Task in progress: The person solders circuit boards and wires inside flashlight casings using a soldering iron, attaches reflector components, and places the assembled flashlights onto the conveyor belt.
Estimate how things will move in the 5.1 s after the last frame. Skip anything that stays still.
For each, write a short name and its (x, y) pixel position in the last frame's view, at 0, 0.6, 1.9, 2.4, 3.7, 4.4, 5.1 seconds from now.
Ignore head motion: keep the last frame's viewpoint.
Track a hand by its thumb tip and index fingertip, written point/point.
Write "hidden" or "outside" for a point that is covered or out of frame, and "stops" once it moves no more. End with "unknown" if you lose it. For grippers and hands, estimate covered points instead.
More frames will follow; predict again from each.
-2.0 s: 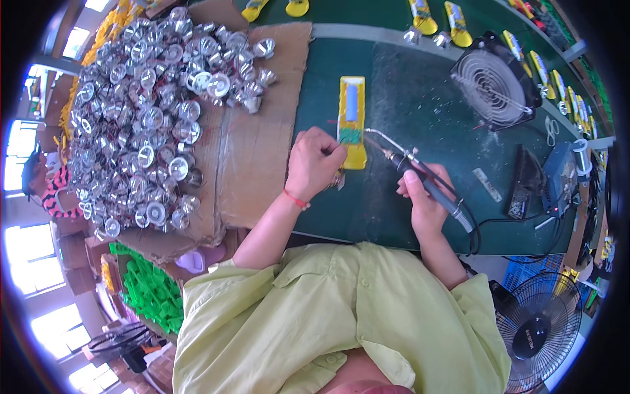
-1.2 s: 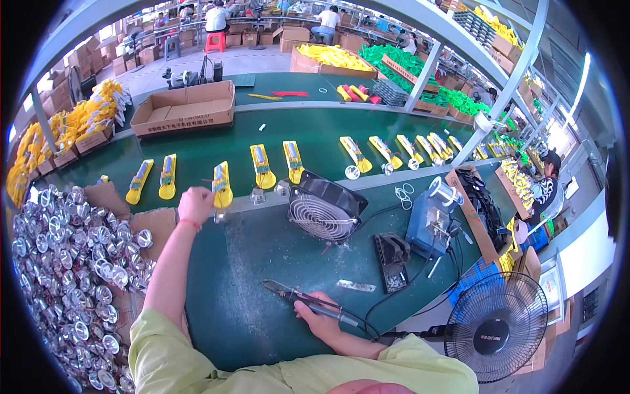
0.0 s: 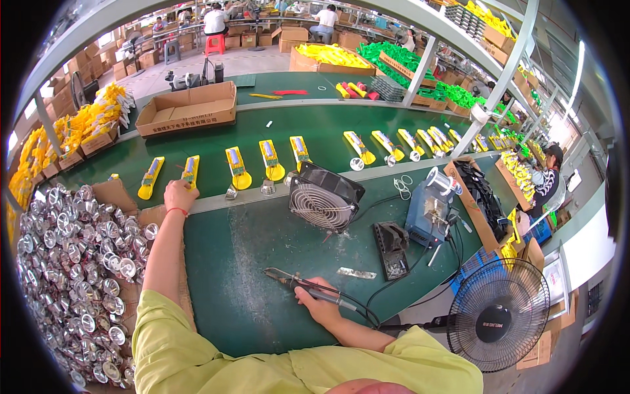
soldering iron: (317, 290) (317, 286) (303, 306) (298, 309) (295, 312) (303, 315) (297, 310)
yellow flashlight casing: (190, 172) (229, 288) stops
silver reflector with wires: hidden hidden (223, 341) (216, 337) (237, 332) (241, 334) (222, 336)
left hand: (196, 193)/(188, 189) (161, 274)/(139, 251) (223, 313)/(220, 315) (233, 307)/(230, 312) (217, 314)/(215, 313) (212, 308)/(217, 313) (238, 309)/(235, 314)
right hand: (296, 289)/(301, 285) (300, 286)/(303, 282) (288, 309)/(291, 297) (280, 311)/(283, 301) (280, 313)/(282, 306) (280, 316)/(282, 310) (280, 312)/(284, 302)

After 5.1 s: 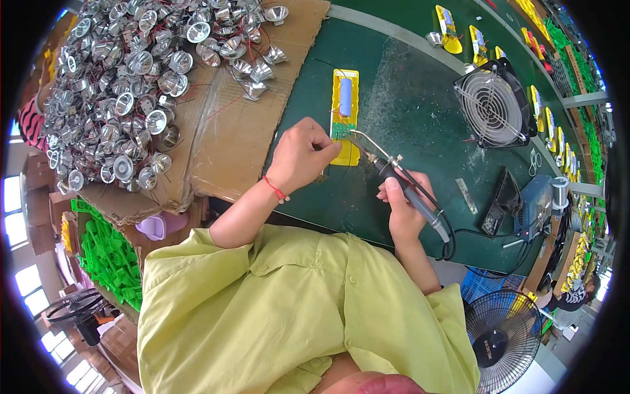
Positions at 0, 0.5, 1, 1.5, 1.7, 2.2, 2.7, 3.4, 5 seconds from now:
soldering iron: (406, 191) (407, 186) (414, 187) (427, 184) (417, 184) (420, 182) (428, 182) (432, 191) (413, 193)
yellow flashlight casing: (345, 116) (345, 116) (345, 116) (386, 53) (418, 10) stops
yellow flashlight casing: outside outside outside outside outside (341, 6) (351, 103) stops
silver reflector with wires: (321, 173) (319, 174) (342, 130) (362, 94) (390, 10) stops
silver reflector with wires: hidden hidden hidden hidden hidden hidden hidden (265, 85) (281, 159)
left hand: (335, 148)/(326, 151) (338, 149)/(330, 154) (337, 148)/(328, 151) (354, 75)/(348, 76) (351, 0)/outside (337, 27)/(322, 12) (269, 100)/(257, 63) (266, 109)/(269, 100) (295, 121)/(293, 126)
right hand: (387, 181)/(396, 173) (389, 176)/(396, 169) (403, 178)/(408, 170) (415, 176)/(421, 171) (404, 173)/(410, 169) (404, 169)/(409, 166) (415, 169)/(418, 167) (418, 175)/(423, 172) (397, 180)/(405, 173)

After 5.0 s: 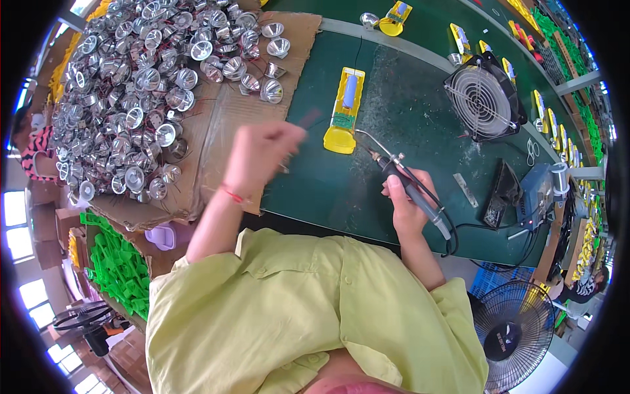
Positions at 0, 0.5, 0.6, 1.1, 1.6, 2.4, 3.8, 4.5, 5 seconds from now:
soldering iron: (409, 189) (403, 178) (401, 177) (411, 179) (403, 173) (403, 172) (413, 174) (423, 181) (414, 184)
yellow flashlight casing: (345, 110) (345, 110) (345, 110) (345, 110) (345, 110) (345, 110) (345, 110) (360, 41) (383, 7)
silver reflector with wires: (282, 165) (317, 170) (316, 170) (316, 169) (311, 158) (311, 154) (306, 151) (352, 79) (362, 17)
left hand: (293, 130)/(292, 135) (328, 142)/(321, 142) (328, 141)/(320, 142) (327, 141)/(320, 145) (333, 129)/(321, 133) (336, 130)/(322, 136) (334, 130)/(322, 137) (341, 59)/(335, 65) (305, 17)/(292, 8)
right hand: (393, 178)/(400, 170) (385, 165)/(392, 160) (382, 166)/(389, 161) (393, 167)/(401, 161) (382, 160)/(389, 154) (383, 159)/(388, 155) (399, 161)/(403, 157) (409, 169)/(413, 165) (399, 174)/(404, 172)

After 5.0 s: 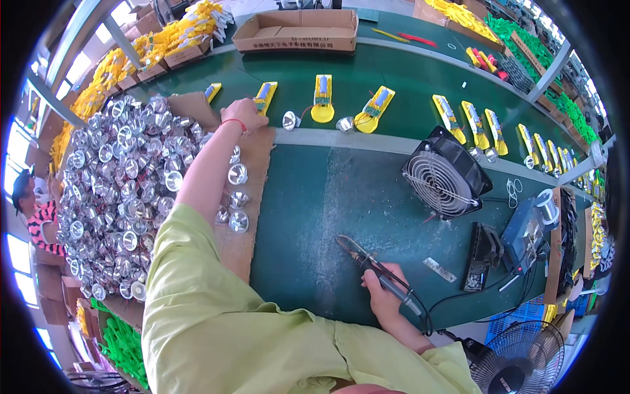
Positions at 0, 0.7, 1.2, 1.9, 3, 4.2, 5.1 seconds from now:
soldering iron: (384, 278) (369, 286) (357, 292) (360, 285) (355, 286) stops
yellow flashlight casing: (263, 100) (300, 230) stops
silver reflector with wires: (238, 222) (238, 222) (278, 267) hidden hidden hidden hidden
left hand: (265, 124)/(253, 114) (233, 222)/(218, 213) (283, 247)/(279, 244) (290, 247)/(286, 248) (292, 250)/(286, 249) (302, 250)/(296, 248) (296, 247)/(296, 248)

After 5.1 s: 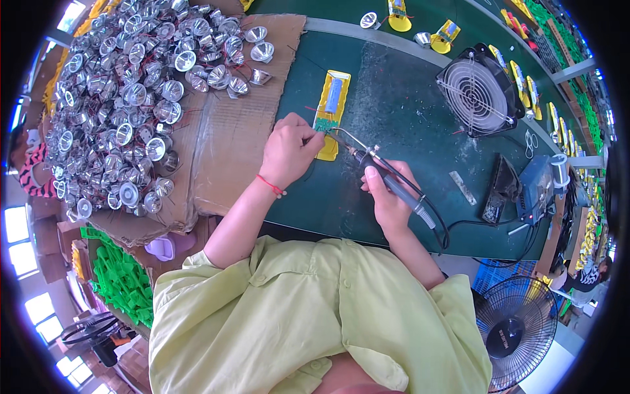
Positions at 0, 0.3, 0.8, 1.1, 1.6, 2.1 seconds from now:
soldering iron: (391, 181) (397, 181) (497, 244) (519, 231) (525, 205) (525, 205)
yellow flashlight casing: (330, 114) (330, 114) (320, 110) (316, 108) (317, 62) (436, 23)
silver reflector with wires: hidden hidden hidden hidden (289, 102) (394, 40)
left hand: (319, 136)/(317, 139) (319, 136)/(316, 139) (303, 130)/(299, 137) (301, 125)/(295, 131) (302, 75)/(297, 78) outside
right hand: (369, 169)/(377, 165) (378, 169)/(385, 162) (485, 225)/(491, 223) (507, 206)/(513, 205) (428, 200)/(438, 180) (513, 241)/(515, 218)

